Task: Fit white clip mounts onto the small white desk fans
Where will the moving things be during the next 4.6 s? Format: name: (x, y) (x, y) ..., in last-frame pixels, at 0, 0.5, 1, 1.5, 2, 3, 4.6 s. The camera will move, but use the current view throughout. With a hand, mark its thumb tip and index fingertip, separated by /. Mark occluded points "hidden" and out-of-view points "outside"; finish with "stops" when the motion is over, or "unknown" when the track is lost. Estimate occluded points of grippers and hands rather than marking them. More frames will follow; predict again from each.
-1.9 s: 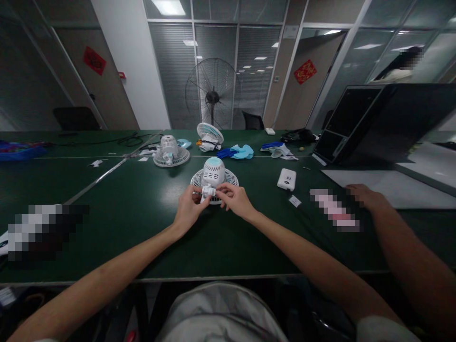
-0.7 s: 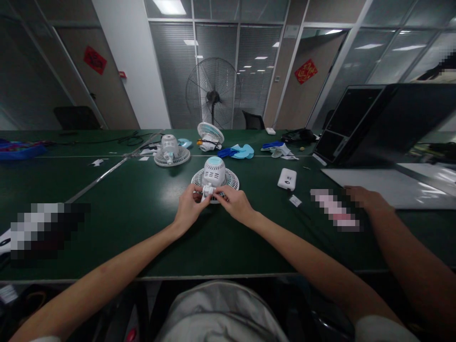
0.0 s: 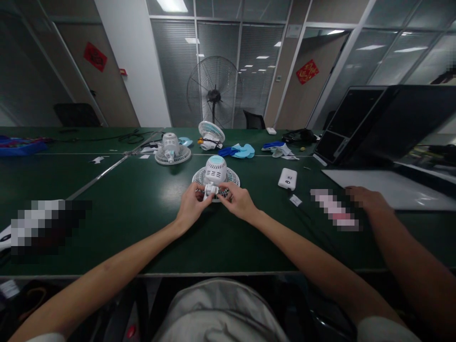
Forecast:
right hand: (218, 196)/(217, 189) (217, 196)/(217, 187) (218, 197)/(216, 190) (218, 195)/(217, 193) (218, 192)/(215, 195) (216, 198)/(216, 191) (221, 192)/(218, 202)

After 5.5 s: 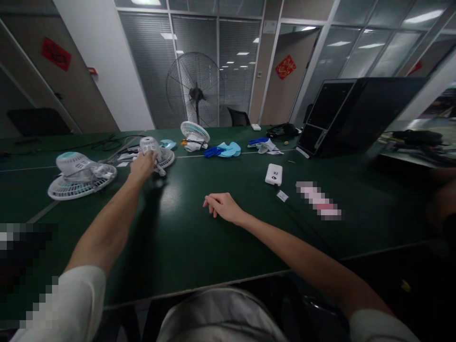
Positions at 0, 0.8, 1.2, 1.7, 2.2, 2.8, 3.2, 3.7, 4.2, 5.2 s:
white desk fan with uncapped motor: (155, 155) (178, 165) (180, 169) (179, 167) (181, 168) (186, 166) (185, 170) (186, 169) (189, 175) (189, 175)
small light blue knob: hidden hidden hidden hidden hidden (213, 170) (218, 181) (214, 181) (207, 192) (204, 191)
left hand: (158, 157)/(153, 157) (179, 179)/(181, 178) (182, 192)/(185, 190) (177, 193)/(180, 190) (173, 199)/(177, 195) (186, 193)/(190, 188) (187, 192)/(191, 188) (190, 191)/(193, 188) (188, 195)/(191, 188) unknown
right hand: (206, 198)/(205, 208) (206, 170)/(201, 158) (190, 162)/(187, 156) (198, 159)/(195, 156) (184, 167)/(177, 167) (210, 171)/(208, 171) (215, 181)/(216, 180) (212, 180)/(213, 181) (204, 192)/(206, 188) (203, 193)/(199, 189)

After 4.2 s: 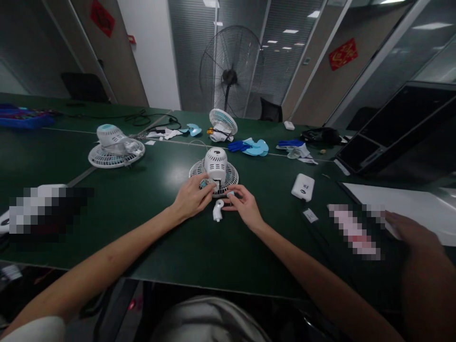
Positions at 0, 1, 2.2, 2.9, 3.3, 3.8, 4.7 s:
white clip mount: (218, 210) hidden (205, 186) (206, 188) (207, 188) (209, 189) (212, 193)
small light blue knob: (231, 194) (227, 191) (225, 192) (221, 182) (215, 185) (213, 186) (217, 189)
right hand: (228, 194)/(229, 188) (226, 193)/(222, 188) (223, 195)/(219, 191) (217, 184)/(221, 181) (216, 184)/(220, 183) (217, 188)/(213, 183) (221, 194)/(220, 192)

